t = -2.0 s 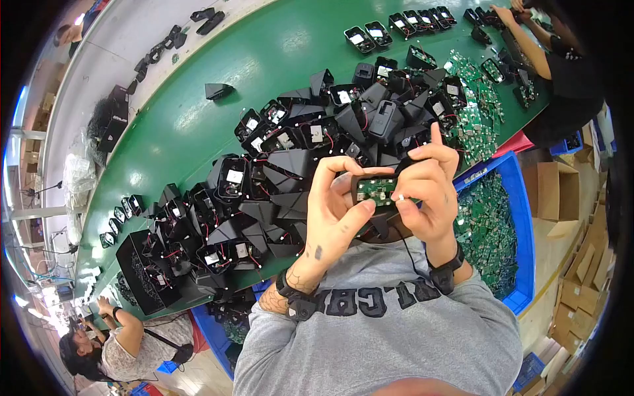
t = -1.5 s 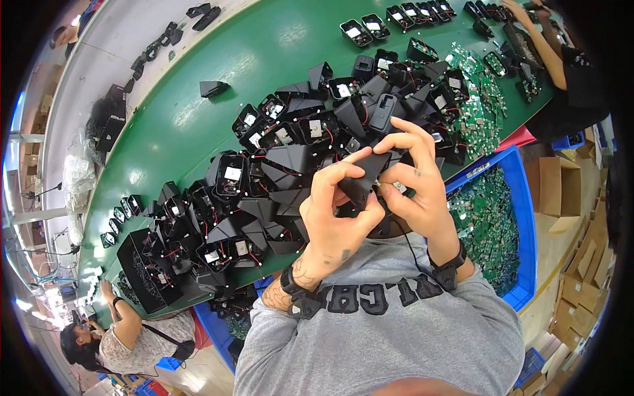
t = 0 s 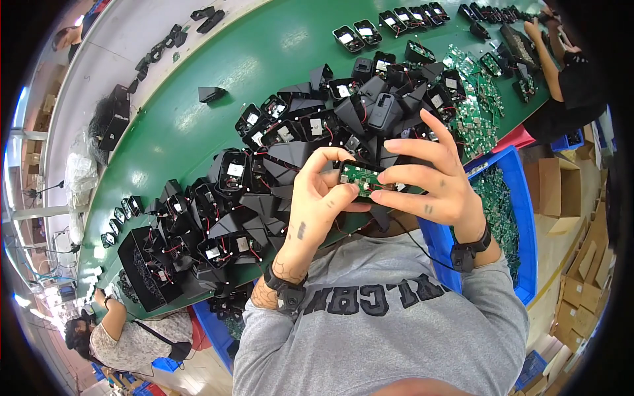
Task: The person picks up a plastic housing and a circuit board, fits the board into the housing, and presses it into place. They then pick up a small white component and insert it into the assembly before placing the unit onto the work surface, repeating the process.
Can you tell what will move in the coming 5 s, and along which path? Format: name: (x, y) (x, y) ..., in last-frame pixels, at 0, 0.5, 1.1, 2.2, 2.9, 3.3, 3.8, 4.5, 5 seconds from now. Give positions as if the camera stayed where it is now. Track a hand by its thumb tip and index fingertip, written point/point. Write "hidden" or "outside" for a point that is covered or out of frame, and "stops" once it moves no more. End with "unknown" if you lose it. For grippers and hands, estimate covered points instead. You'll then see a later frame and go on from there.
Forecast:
black plastic housing with circuit board: (365, 182) (371, 221) (364, 184) (307, 101) (267, 78) stops
black plastic housing: hidden hidden hidden (379, 210) (402, 202) (392, 181) (381, 191) (374, 174) (380, 176)
green circuit board: hidden hidden hidden hidden hidden hidden hidden (477, 142) (410, 190)
left hand: (354, 186)/(352, 159) (374, 213)/(385, 198) (364, 199)/(353, 169) (297, 108)/(295, 86) (329, 169)/(322, 123) (384, 200)/(376, 157) (351, 184)/(372, 161) (374, 187)/(357, 147) (378, 192)/(368, 151)
right hand: (397, 198)/(383, 195) (404, 239)/(392, 235) (387, 190)/(391, 179) (409, 199)/(420, 196) (410, 200)/(404, 187) (399, 208)/(396, 197) (495, 126)/(495, 125) (489, 136)/(485, 123) (421, 177)/(421, 163)

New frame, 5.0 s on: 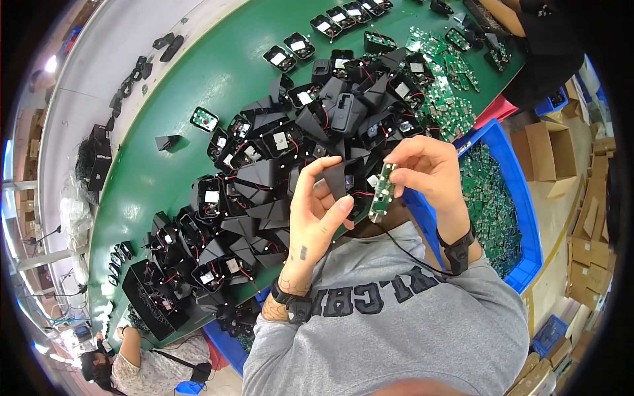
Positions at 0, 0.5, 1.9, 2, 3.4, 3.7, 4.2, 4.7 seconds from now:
black plastic housing: (347, 183) (355, 188) (354, 187) (353, 186) (317, 176) (321, 180) (319, 185) (324, 186)
green circuit board: (381, 192) (380, 185) (363, 191) (362, 190) (322, 177) (326, 180) (328, 184) (340, 187)
left hand: (349, 199)/(334, 158) (359, 203)/(348, 162) (357, 213)/(335, 148) (358, 213)/(334, 147) (331, 192)/(303, 160) (330, 191)/(313, 159) (330, 194)/(313, 161) (337, 198)/(320, 165)
right hand: (392, 177)/(389, 161) (386, 165)/(382, 152) (368, 191)/(356, 155) (368, 191)/(357, 155) (351, 186)/(338, 169) (359, 192)/(349, 175) (353, 185)/(352, 173) (353, 194)/(353, 186)

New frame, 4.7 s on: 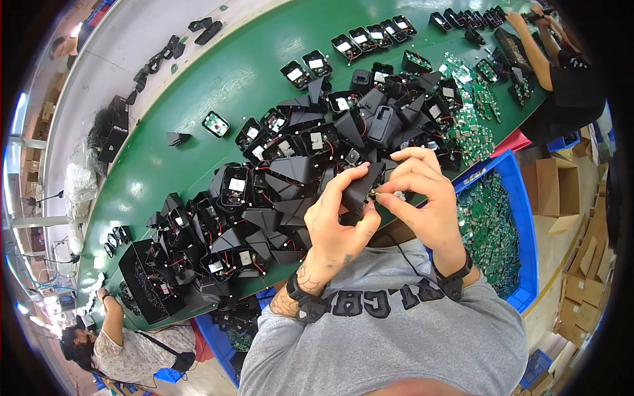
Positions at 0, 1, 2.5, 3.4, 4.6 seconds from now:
black plastic housing: (362, 189) (369, 194) (360, 189) (254, 183) (223, 116)
green circuit board: (372, 193) hidden (366, 189) (254, 181) (223, 116)
left hand: (367, 203)/(357, 169) (370, 207)/(367, 174) (366, 201)/(355, 167) (249, 200)/(235, 164) (220, 119)/(220, 109)
right hand: (383, 201)/(386, 193) (389, 205)/(390, 196) (379, 194)/(383, 185) (490, 209)/(494, 203) (470, 133)/(479, 123)

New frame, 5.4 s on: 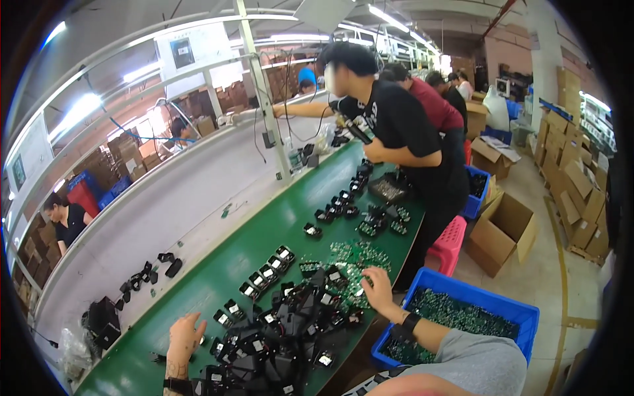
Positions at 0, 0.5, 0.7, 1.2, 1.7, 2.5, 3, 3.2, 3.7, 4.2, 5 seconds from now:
black plastic housing: (224, 319) (221, 318) (220, 316) (222, 316) (229, 294) (243, 287) (257, 325) (246, 341) (243, 357) (242, 353) (252, 345)
green circuit board: hidden hidden hidden hidden hidden (372, 278) (381, 270) (348, 269) (286, 347) (280, 349) (268, 342)
left hand: (203, 324)/(197, 314) (223, 324)/(217, 316) (221, 321)/(215, 313) (226, 324)/(221, 316) (225, 298)/(228, 298) (232, 300)/(236, 289) (249, 336)/(248, 319) (247, 353)/(235, 337) (253, 364)/(237, 351) (252, 360)/(235, 347) (263, 352)/(240, 336)
right hand: (364, 282)/(366, 275) (363, 280)/(364, 276) (365, 282)/(364, 279) (367, 284)/(366, 281) (369, 284)/(367, 282) (369, 282)/(369, 277) (377, 268)/(379, 265) (349, 269)/(350, 263) (290, 346)/(287, 341) (283, 348)/(282, 342) (279, 344)/(274, 338)

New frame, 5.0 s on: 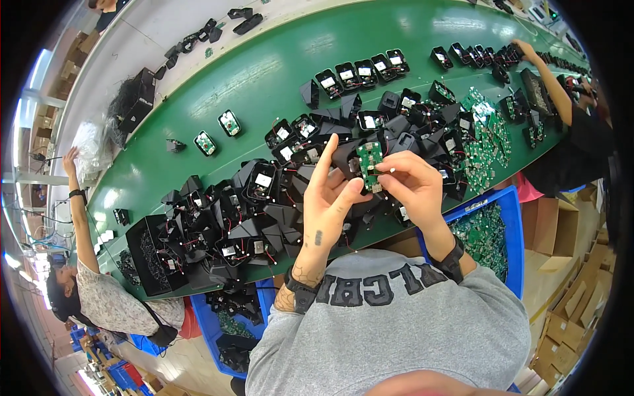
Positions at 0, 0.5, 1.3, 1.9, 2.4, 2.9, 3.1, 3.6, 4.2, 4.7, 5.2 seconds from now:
black plastic housing: (353, 163) (364, 179) (372, 177) (385, 186) (374, 170) (363, 181) (365, 184) (372, 192) (391, 199) (376, 181) (366, 168)
green circuit board: (371, 165) (364, 177) (374, 178) (383, 185) (375, 170) (373, 180) (379, 184) (385, 191) (391, 198) (380, 181) (347, 158)
left hand: (361, 181)/(331, 137) (365, 191)/(351, 151) (353, 189)/(338, 151) (362, 197)/(351, 160) (373, 176)/(357, 145) (370, 187)/(350, 150) (375, 191)/(358, 153) (375, 195)/(367, 161) (360, 194)/(364, 168) (361, 189)/(355, 159) (383, 182)/(354, 141)
right hand: (384, 176)/(383, 165) (381, 186)/(382, 178) (365, 207)/(364, 195) (380, 196)/(380, 184) (392, 173)/(388, 171) (387, 187)/(389, 186) (385, 190)/(391, 187) (388, 198)/(393, 194) (381, 207)/(387, 192) (383, 192)/(386, 185) (387, 162)/(389, 159)

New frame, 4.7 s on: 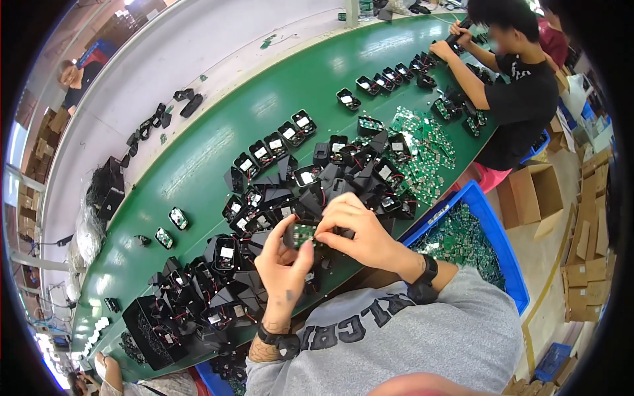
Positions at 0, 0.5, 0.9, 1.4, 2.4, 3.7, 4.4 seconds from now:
black plastic housing: (301, 237) (288, 234) (264, 253) (238, 211) hidden (180, 227) (180, 227)
green circuit board: (304, 236) (275, 224) (256, 216) (237, 208) hidden (180, 226) (180, 226)
black plastic housing: (235, 179) (235, 179) (235, 179) (228, 179) (211, 179) (299, 231) (305, 232)
green circuit board: hidden hidden hidden hidden (413, 145) (326, 220) (332, 226)
left hand: (305, 243)/(293, 219) (320, 232)/(285, 205) (305, 242)/(271, 212) (241, 215)/(234, 186) (215, 184)/(206, 171) (323, 243)/(287, 224) (312, 240)/(289, 219)
right hand: (323, 241)/(324, 234) (326, 211)/(327, 208) (316, 225)/(309, 219) (340, 257)/(319, 215) (414, 148)/(415, 140) (342, 232)/(352, 225) (350, 231)/(356, 224)

